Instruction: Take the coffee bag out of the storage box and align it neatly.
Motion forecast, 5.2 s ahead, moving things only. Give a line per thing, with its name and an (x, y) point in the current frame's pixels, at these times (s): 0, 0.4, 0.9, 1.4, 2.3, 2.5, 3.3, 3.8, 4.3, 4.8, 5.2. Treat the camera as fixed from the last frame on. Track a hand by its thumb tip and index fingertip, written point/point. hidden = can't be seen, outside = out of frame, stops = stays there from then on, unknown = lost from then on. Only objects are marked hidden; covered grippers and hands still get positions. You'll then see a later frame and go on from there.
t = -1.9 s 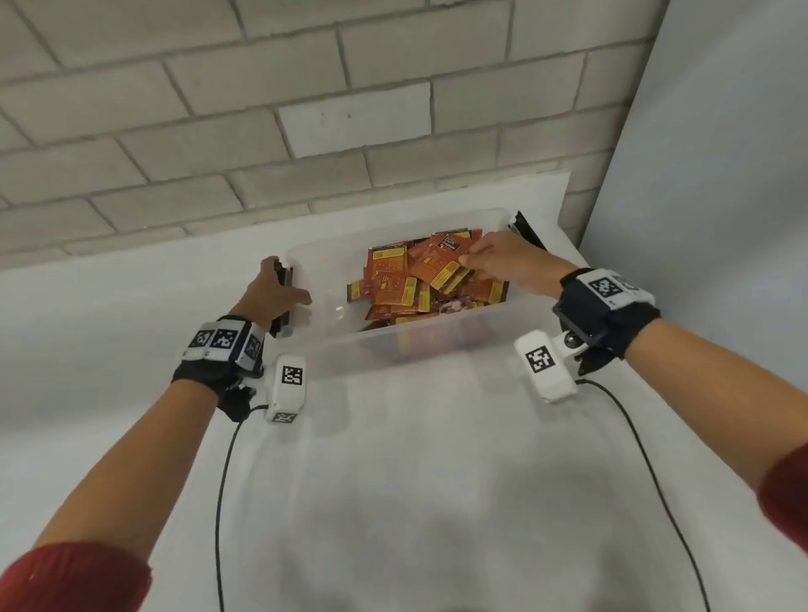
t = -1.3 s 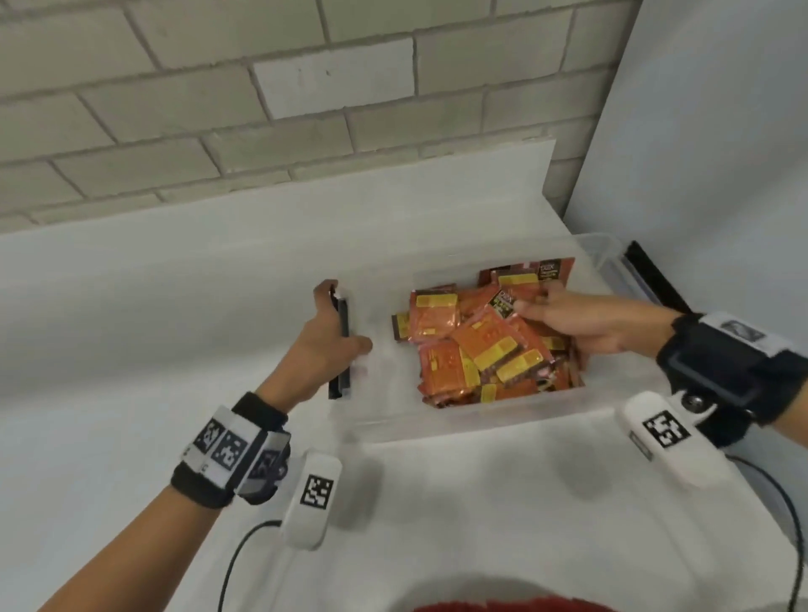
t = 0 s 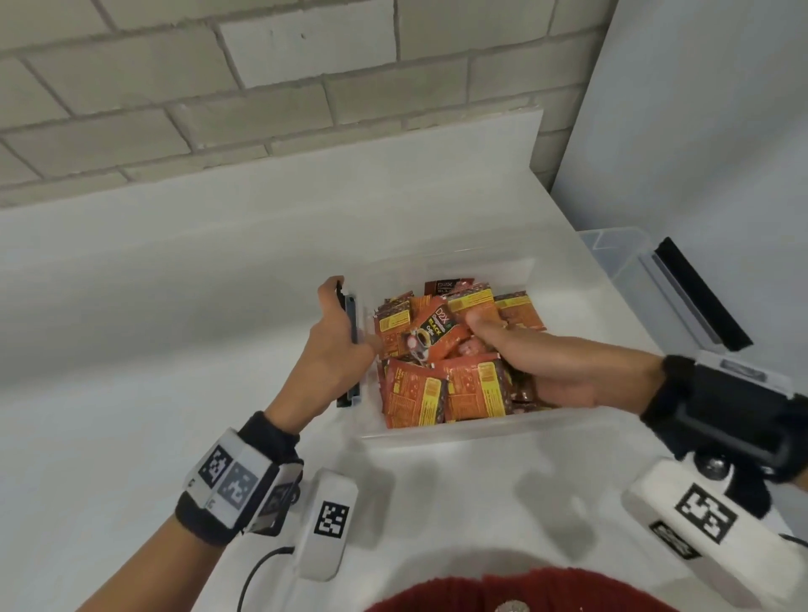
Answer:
clear plastic storage box: (515, 338) (519, 341) (517, 340) (512, 341) (483, 385) stops
loose pile of orange coffee bags: (452, 357) (458, 355) (448, 355) (439, 356) (395, 397) (380, 402) (381, 407) (411, 417) stops
stack of orange coffee bags: hidden hidden hidden hidden hidden hidden (392, 378) (428, 359) (526, 350) (572, 315) (590, 213)
left hand: (378, 333)/(349, 278) (378, 332)/(346, 277) (384, 331)/(352, 276) (379, 331)/(353, 276) (340, 375)/(311, 313) (313, 366)/(294, 290) (372, 445)/(377, 437) (414, 337)/(410, 326) (530, 295)/(537, 282) (585, 221)/(562, 194) (610, 340)/(576, 136)
right hand: (451, 317)/(449, 345) (530, 292)/(530, 306) (521, 264)/(531, 283) (473, 243)/(482, 280) (418, 328)/(410, 342) (420, 333)/(427, 331) (394, 400)/(394, 377) (463, 345)/(463, 345) (569, 311)/(511, 296) (578, 290)/(589, 245) (629, 200)/(597, 185)

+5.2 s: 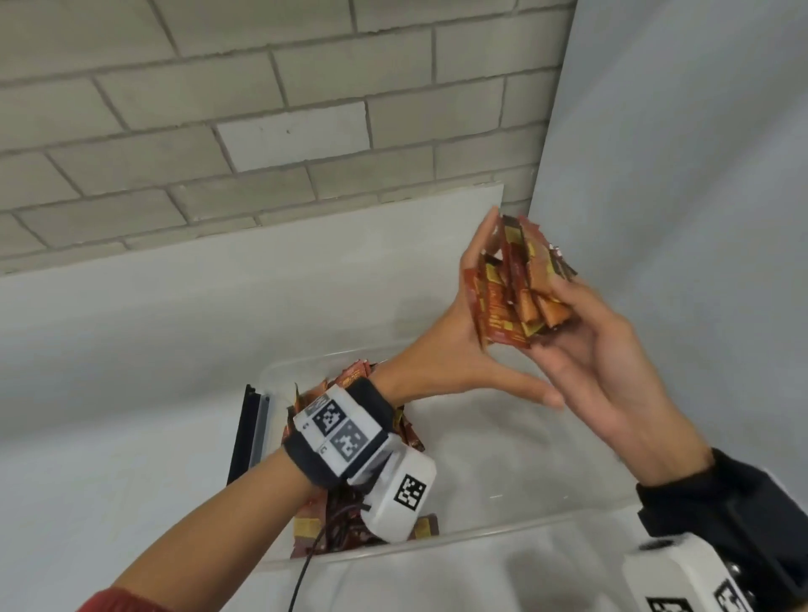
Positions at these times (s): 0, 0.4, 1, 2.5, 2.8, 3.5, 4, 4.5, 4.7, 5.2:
stack of orange coffee bags: (519, 283) (501, 299) (494, 321) (491, 319) (504, 331) (486, 327) (495, 318) (496, 323) (492, 322) (490, 329)
left hand: (544, 397)/(499, 221) (538, 329)/(510, 259) (503, 346)/(506, 273) (467, 315)/(454, 262) (480, 346)/(475, 273) (471, 318)/(457, 255) (474, 317)/(477, 285) (477, 318)/(495, 308) (478, 317)/(488, 309) (480, 308)/(489, 309)
right hand: (547, 273)/(529, 257) (520, 311)/(508, 287) (527, 324)/(533, 295) (531, 333)/(526, 318) (532, 329)/(531, 311) (524, 338)/(522, 328) (540, 327)/(526, 308) (537, 328)/(523, 313) (539, 332)/(528, 316) (534, 337)/(523, 320)

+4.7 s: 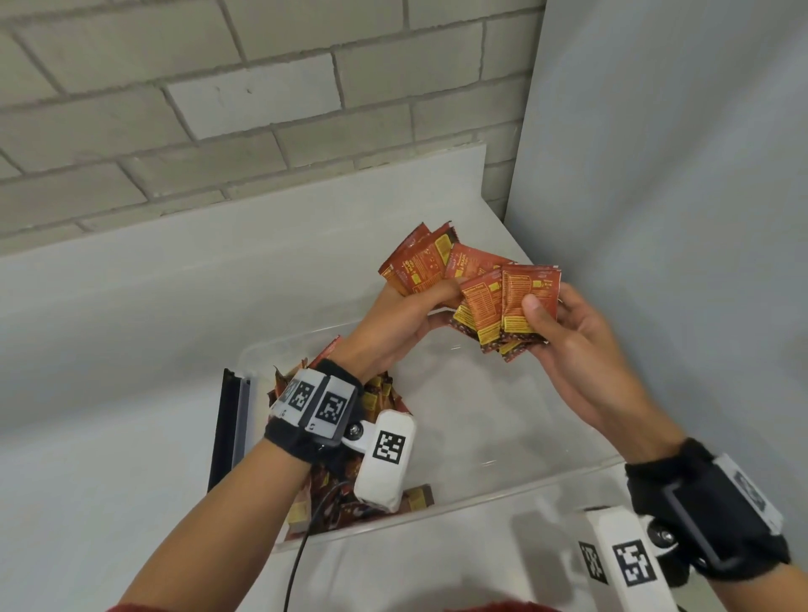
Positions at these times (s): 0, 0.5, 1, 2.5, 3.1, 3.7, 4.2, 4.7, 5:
stack of orange coffee bags: (480, 289) (477, 296) (498, 292) (550, 268) (538, 298) (527, 307) (517, 315) (524, 323) (516, 320)
left hand: (464, 284)/(475, 275) (466, 274)/(476, 275) (468, 287)/(472, 294) (564, 357)/(526, 178) (557, 343)/(563, 198) (548, 348)/(575, 235) (560, 351)/(554, 253) (522, 300)/(524, 217) (548, 372)/(556, 280)
right hand: (528, 296)/(516, 280) (523, 301)/(511, 284) (552, 282)/(538, 262) (545, 263)/(562, 234) (539, 269)/(546, 251) (481, 301)/(535, 278) (519, 278)/(474, 292) (507, 292)/(486, 267) (471, 324)/(459, 289)

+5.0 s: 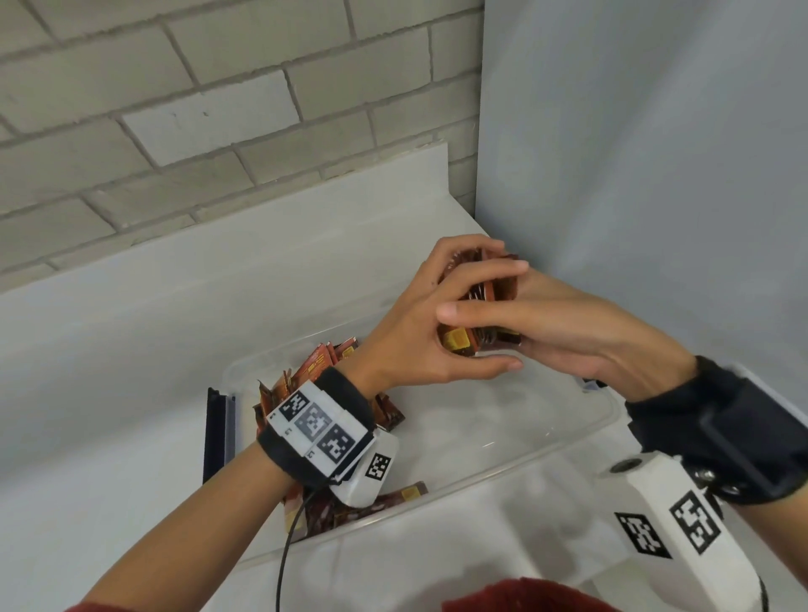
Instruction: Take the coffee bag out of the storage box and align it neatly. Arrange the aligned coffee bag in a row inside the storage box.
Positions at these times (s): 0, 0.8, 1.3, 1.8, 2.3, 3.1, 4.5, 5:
stack of orange coffee bags: (480, 307) (482, 308) (501, 319) (542, 332) (563, 328) (565, 317) (611, 298) (612, 296)
orange and black coffee bag: hidden hidden hidden hidden hidden (514, 326) (476, 325) (476, 331)
left hand: (517, 352)/(514, 264) (517, 351)/(507, 247) (542, 364)/(544, 287) (553, 380)/(571, 259) (541, 311)/(540, 256) (505, 307)/(502, 303) (458, 313)/(485, 321) (462, 315)/(490, 326)
right hand: (434, 315)/(424, 283) (475, 297)/(444, 298) (469, 318)/(447, 306) (504, 338)/(504, 315) (537, 328)/(510, 295) (564, 292)/(509, 288) (589, 268)/(595, 262) (588, 272)/(593, 263)

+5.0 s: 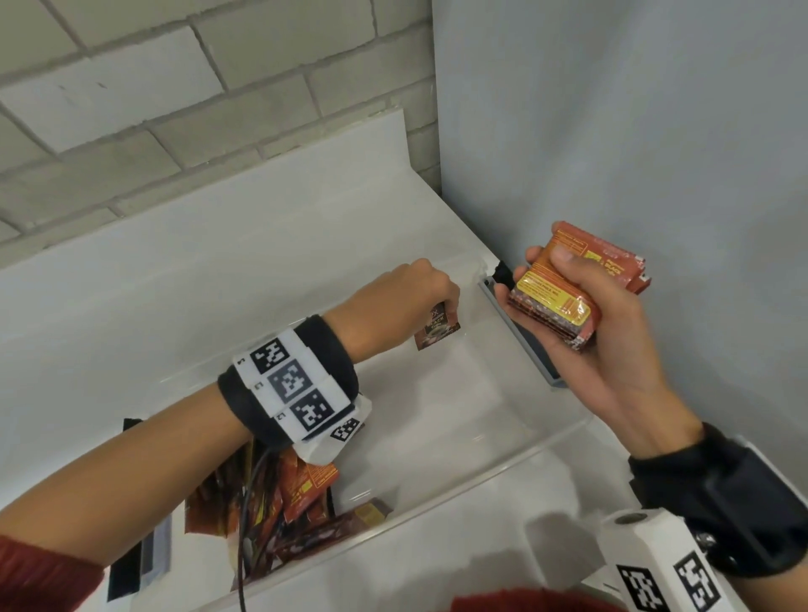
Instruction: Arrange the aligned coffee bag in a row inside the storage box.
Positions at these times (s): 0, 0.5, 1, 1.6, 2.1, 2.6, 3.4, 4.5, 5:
stack of orange coffee bags: (578, 283) (577, 285) (571, 286) (510, 305) (508, 322) (516, 319) (556, 287) (552, 290) (541, 292)
orange and black coffee bag: hidden hidden hidden (495, 299) (469, 289) (472, 285) (439, 316) stops
left hand: (421, 306)/(453, 316) (414, 299)/(435, 300) (408, 301)/(428, 303) (493, 307)/(494, 256) (438, 288)/(438, 283) (434, 262)/(457, 260) (423, 319)/(447, 313) (421, 306)/(436, 308) (411, 309)/(419, 310)
right hand: (551, 254)/(554, 244) (551, 254)/(553, 246) (547, 255)/(542, 242) (529, 242)/(457, 256) (527, 259)/(472, 278) (492, 295)/(458, 272) (540, 249)/(539, 228) (542, 250)/(532, 230) (545, 247)/(518, 234)

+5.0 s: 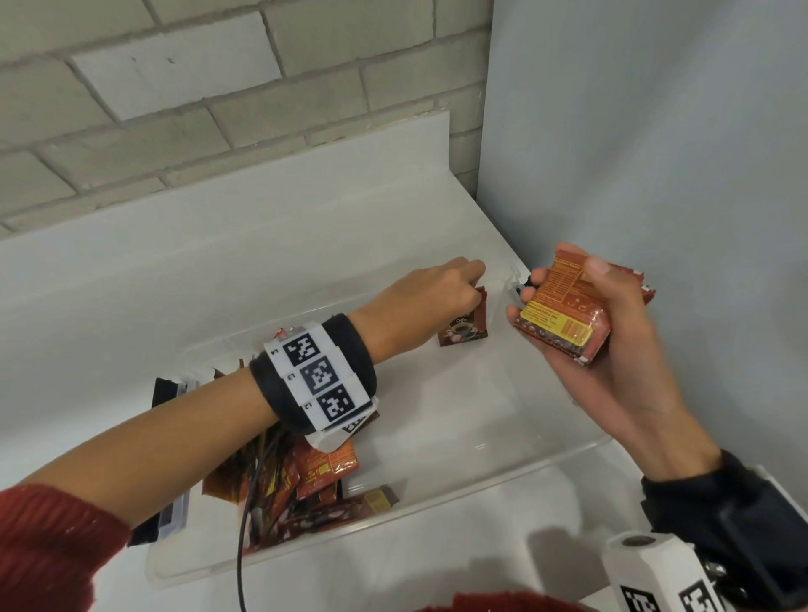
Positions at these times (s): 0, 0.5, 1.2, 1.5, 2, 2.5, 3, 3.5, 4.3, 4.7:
stack of orange coffee bags: (577, 304) (563, 309) (541, 323) (545, 335) (570, 321) (595, 308) (588, 313) (586, 313) (574, 318) (553, 318)
orange and black coffee bag: hidden hidden (512, 276) (494, 318) (499, 310) (461, 304) (469, 325) (470, 320) (465, 313) (459, 316)
left hand: (439, 308)/(447, 310) (470, 289)/(471, 291) (489, 280)/(497, 260) (483, 295)/(498, 288) (480, 297)/(480, 245) (454, 303)/(477, 292) (463, 321)/(484, 332) (456, 309)/(485, 318) (463, 299)/(472, 305) (519, 302)/(517, 287)
right hand: (588, 260)/(561, 245) (555, 288)/(541, 249) (602, 252)/(498, 257) (518, 303)/(487, 273) (530, 304)/(525, 258) (580, 266)/(588, 235) (575, 272)/(579, 237) (572, 272)/(573, 237) (567, 289)/(555, 248) (542, 286)/(533, 255)

